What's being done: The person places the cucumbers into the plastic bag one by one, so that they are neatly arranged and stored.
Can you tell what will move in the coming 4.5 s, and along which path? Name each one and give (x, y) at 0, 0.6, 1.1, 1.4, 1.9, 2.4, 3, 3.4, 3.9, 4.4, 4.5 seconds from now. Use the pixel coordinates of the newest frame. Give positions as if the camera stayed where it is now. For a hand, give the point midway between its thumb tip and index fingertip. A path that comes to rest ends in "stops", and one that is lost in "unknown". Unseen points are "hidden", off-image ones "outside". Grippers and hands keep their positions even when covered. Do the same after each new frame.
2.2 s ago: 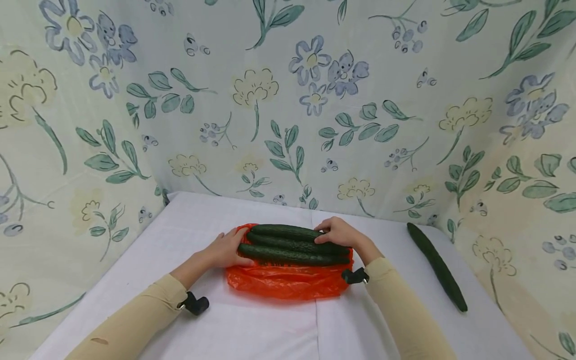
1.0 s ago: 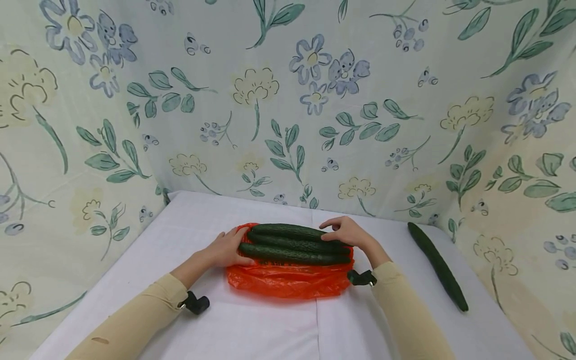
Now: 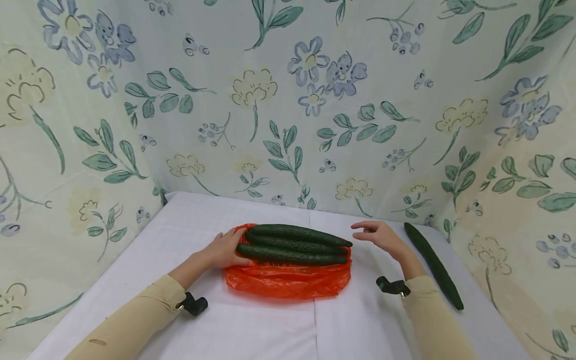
right hand: (357, 232) (391, 236) (411, 240) (421, 244) (434, 248) (446, 256) (446, 262) (445, 267) stops

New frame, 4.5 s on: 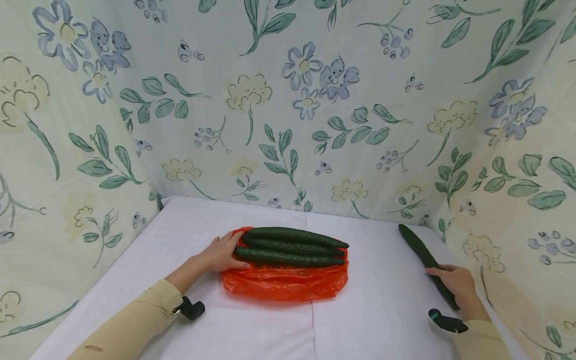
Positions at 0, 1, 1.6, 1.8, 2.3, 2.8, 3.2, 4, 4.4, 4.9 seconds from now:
long dark green cucumber: (430, 263) (426, 263) (419, 258) (417, 256) (408, 251) (398, 246) (387, 243) (361, 239) (346, 241) (331, 242)
right hand: (441, 269) (436, 267) (429, 263) (426, 260) (418, 255) (406, 251) (393, 248) (369, 245) (356, 247) (342, 248)

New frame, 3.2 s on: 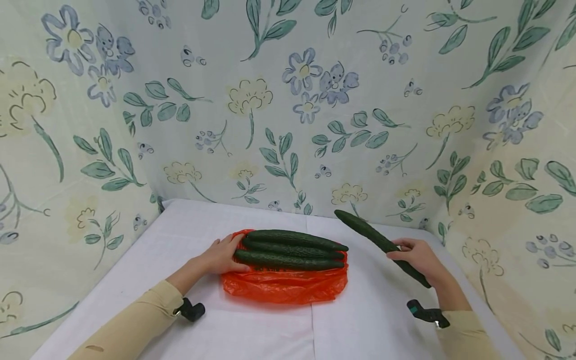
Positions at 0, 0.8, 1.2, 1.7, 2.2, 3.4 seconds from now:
long dark green cucumber: (386, 245) (361, 241) (346, 243) (331, 245) (317, 248) (292, 249)
right hand: (393, 251) (368, 247) (355, 249) (342, 250) (329, 251) (303, 249)

